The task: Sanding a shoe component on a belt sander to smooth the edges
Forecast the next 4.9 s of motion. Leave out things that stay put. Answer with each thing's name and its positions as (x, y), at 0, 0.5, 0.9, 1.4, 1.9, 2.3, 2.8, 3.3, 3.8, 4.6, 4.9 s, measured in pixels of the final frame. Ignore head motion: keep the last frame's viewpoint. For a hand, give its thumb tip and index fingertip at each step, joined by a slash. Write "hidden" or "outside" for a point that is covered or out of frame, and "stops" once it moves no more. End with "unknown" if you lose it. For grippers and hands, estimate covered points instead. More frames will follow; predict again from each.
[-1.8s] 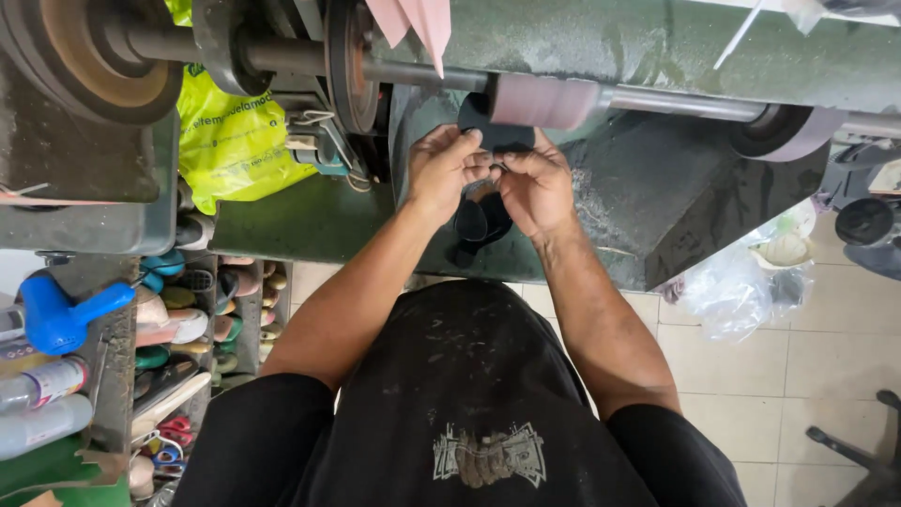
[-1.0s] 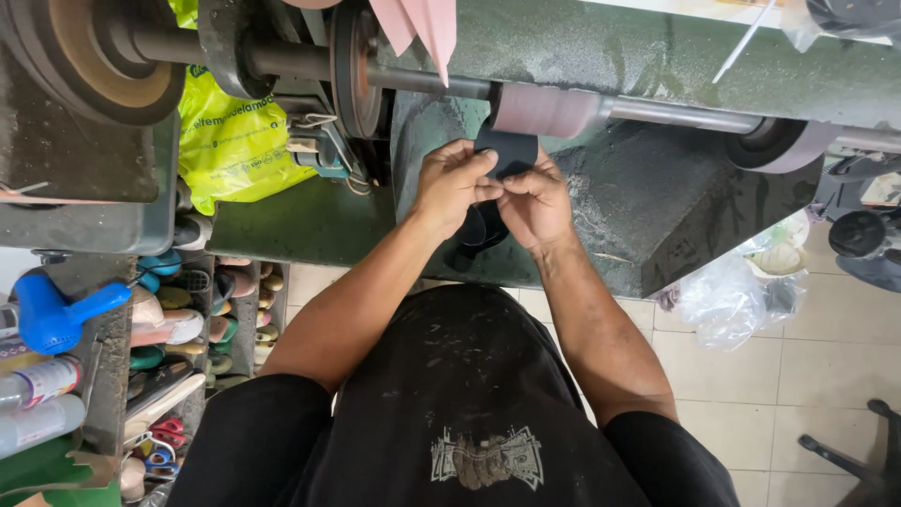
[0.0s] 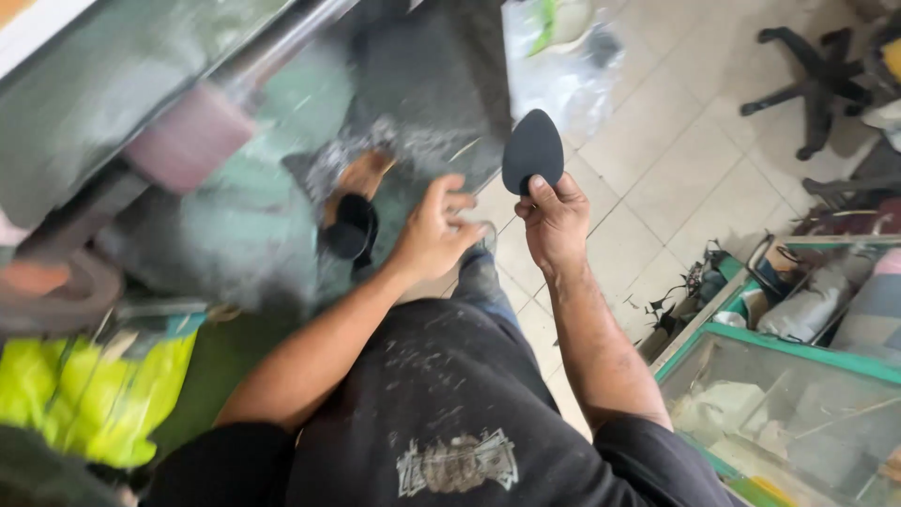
black teardrop-shaped sole piece: (532, 152) outside outside (710, 10) outside outside (717, 292) outside hidden hidden hidden
gray-black teardrop-shaped sole piece: (343, 241) (343, 241) (343, 241) (343, 241) (343, 241) (343, 241) hidden hidden hidden (370, 244) (378, 245)
left hand: (480, 230)/(460, 180) (487, 210)/(471, 191) (503, 206)/(480, 205) (681, 28)/outside (676, 40)/(645, 19) (510, 203)/(497, 195) (545, 262)/(540, 246) (590, 378)/(586, 357) (545, 392)/(537, 378) (387, 249)/(362, 251) (378, 256)/(370, 251)
right hand: (532, 179)/(536, 181) outside outside (725, 3)/outside outside outside (725, 313)/(732, 284) outside outside (616, 460)/(612, 450) (630, 357)/(627, 354)

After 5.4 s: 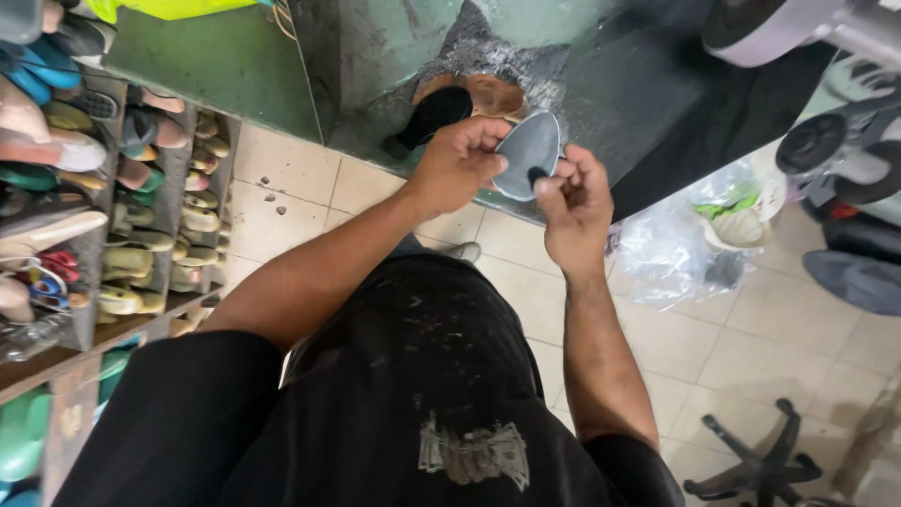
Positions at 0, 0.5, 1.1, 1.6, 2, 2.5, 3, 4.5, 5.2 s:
gray-black teardrop-shaped sole piece: (527, 155) (598, 90) (773, 69) (738, 59) (792, 64) (761, 64) (746, 60) (809, 55) (765, 53)
left hand: (508, 161)/(513, 134) (569, 142)/(585, 119) (685, 113)/(708, 85) (678, 77)/(693, 55) (695, 112)/(720, 81) (682, 97)/(701, 65) (684, 86)/(697, 60) (696, 108)/(727, 79) (682, 80)/(707, 56)
right hand: (540, 183)/(569, 151) (593, 136)/(600, 118) (710, 116)/(720, 81) (695, 87)/(704, 56) (702, 125)/(722, 83) (695, 105)/(719, 61) (691, 95)/(708, 57) (700, 120)/(728, 77) (694, 93)/(716, 59)

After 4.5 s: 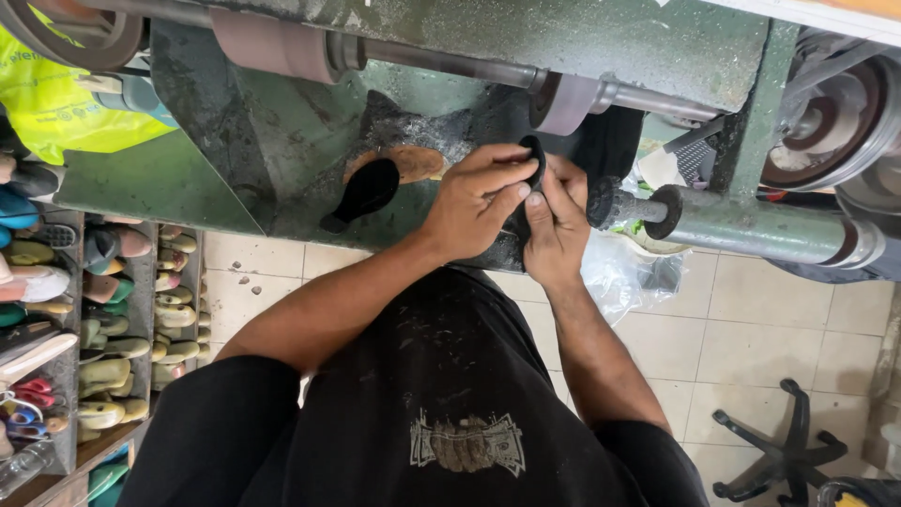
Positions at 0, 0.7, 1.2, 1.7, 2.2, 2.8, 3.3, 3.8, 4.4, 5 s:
gray-black teardrop-shaped sole piece: (535, 162) (534, 147) (535, 155) (530, 141) (540, 157) (528, 155) (540, 159) (529, 162) stops
left hand: (522, 181)/(535, 159) (520, 154)/(531, 134) (523, 167)/(536, 148) (517, 141)/(528, 122) (529, 169)/(542, 149) (522, 139)/(529, 125) (528, 172)/(542, 147) (521, 156)/(530, 134) (522, 162)/(531, 135) (525, 169)/(536, 142)
right hand: (531, 189)/(541, 153) (532, 163)/(538, 135) (534, 174)/(541, 143) (531, 151)/(535, 133) (536, 177)/(550, 142) (539, 148)/(534, 134) (536, 176)/(553, 141) (536, 163)/(543, 138) (532, 170)/(540, 141) (539, 176)/(549, 143)

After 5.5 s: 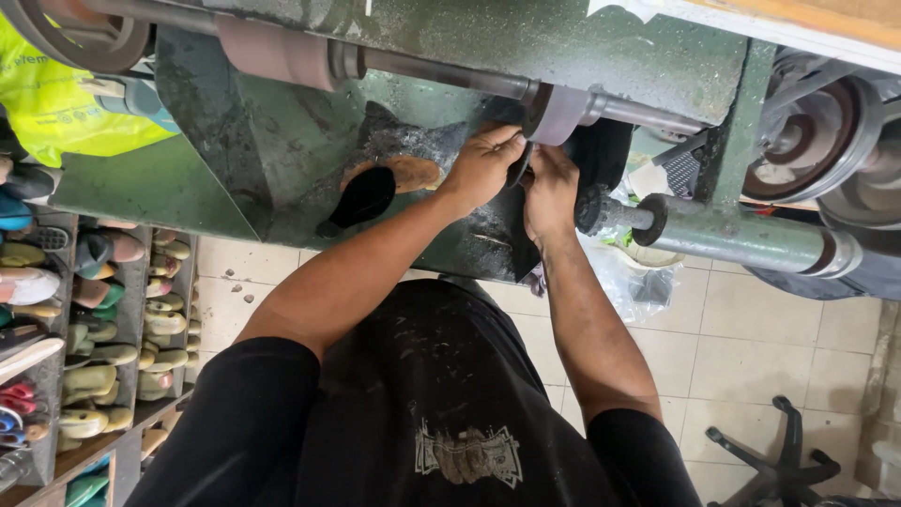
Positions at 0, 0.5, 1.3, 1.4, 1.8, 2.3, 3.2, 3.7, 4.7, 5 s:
gray-black teardrop-shaped sole piece: (521, 162) (531, 185) (526, 176) (526, 194) (529, 182) (527, 159) (526, 171) (525, 160) stops
left hand: (525, 135)/(535, 125) (525, 180)/(535, 149) (518, 167)/(524, 145) (518, 194)/(526, 166) (520, 190)/(529, 164) (517, 159)/(525, 137) (517, 177)/(526, 153) (515, 164)/(525, 142) (514, 168)/(524, 140) (518, 145)/(523, 126)
right hand: (528, 143)/(521, 133) (540, 192)/(549, 156) (534, 178)/(535, 151) (531, 201)/(534, 166) (531, 196)/(535, 166) (529, 163)/(530, 141) (527, 186)/(533, 154) (524, 173)/(531, 145) (527, 174)/(535, 145) (529, 145)/(518, 136)

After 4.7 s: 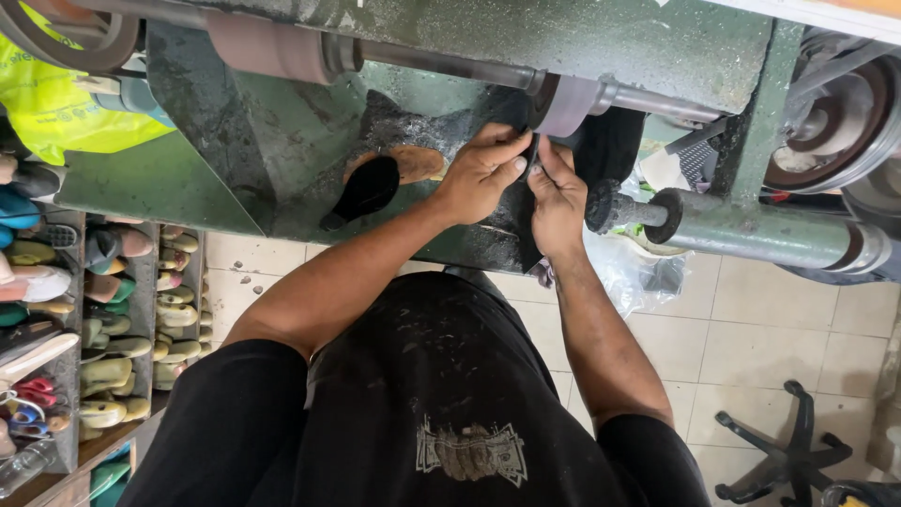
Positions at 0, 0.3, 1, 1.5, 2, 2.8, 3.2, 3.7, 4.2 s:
left hand: (520, 161)/(530, 130) (524, 135)/(529, 114) (527, 156)/(533, 133) (526, 150)/(531, 132) (528, 170)/(535, 146) (526, 167)/(535, 141) (529, 173)/(540, 141) (522, 135)/(530, 120) (525, 190)/(541, 155)
right hand: (533, 166)/(542, 136) (536, 137)/(524, 126) (538, 161)/(542, 134) (540, 153)/(537, 134) (539, 174)/(543, 144) (535, 173)/(541, 141) (540, 178)/(548, 142) (539, 139)/(533, 129) (536, 199)/(555, 154)

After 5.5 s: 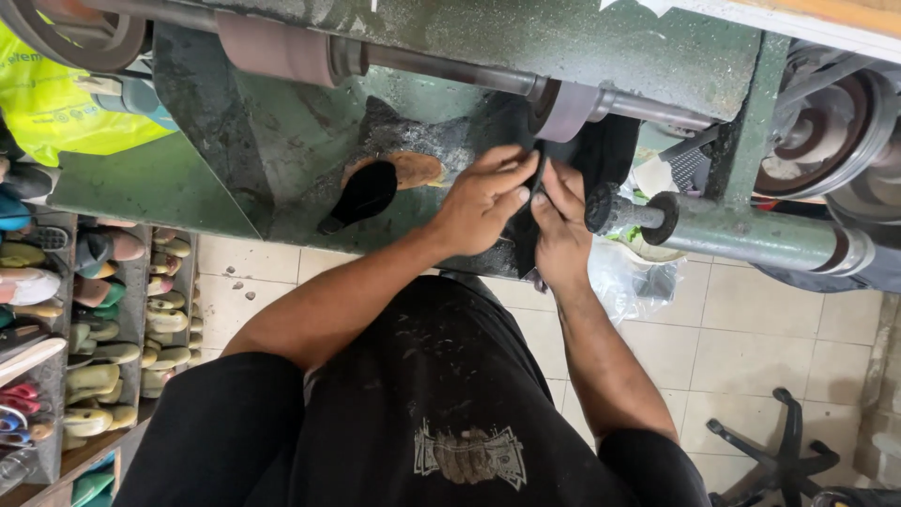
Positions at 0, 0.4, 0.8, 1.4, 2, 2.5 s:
gray-black teardrop-shaped sole piece: (536, 172) (531, 171) (528, 162) (541, 186) (530, 162) (495, 182)
left hand: (524, 188)/(540, 153) (523, 174)/(536, 140) (525, 145)/(528, 129) (530, 190)/(544, 151) (525, 146)/(528, 132) (484, 169)/(485, 182)
right hand: (537, 196)/(547, 159) (534, 179)/(541, 147) (533, 146)/(522, 143) (547, 196)/(557, 158) (539, 148)/(522, 142) (511, 178)/(516, 174)

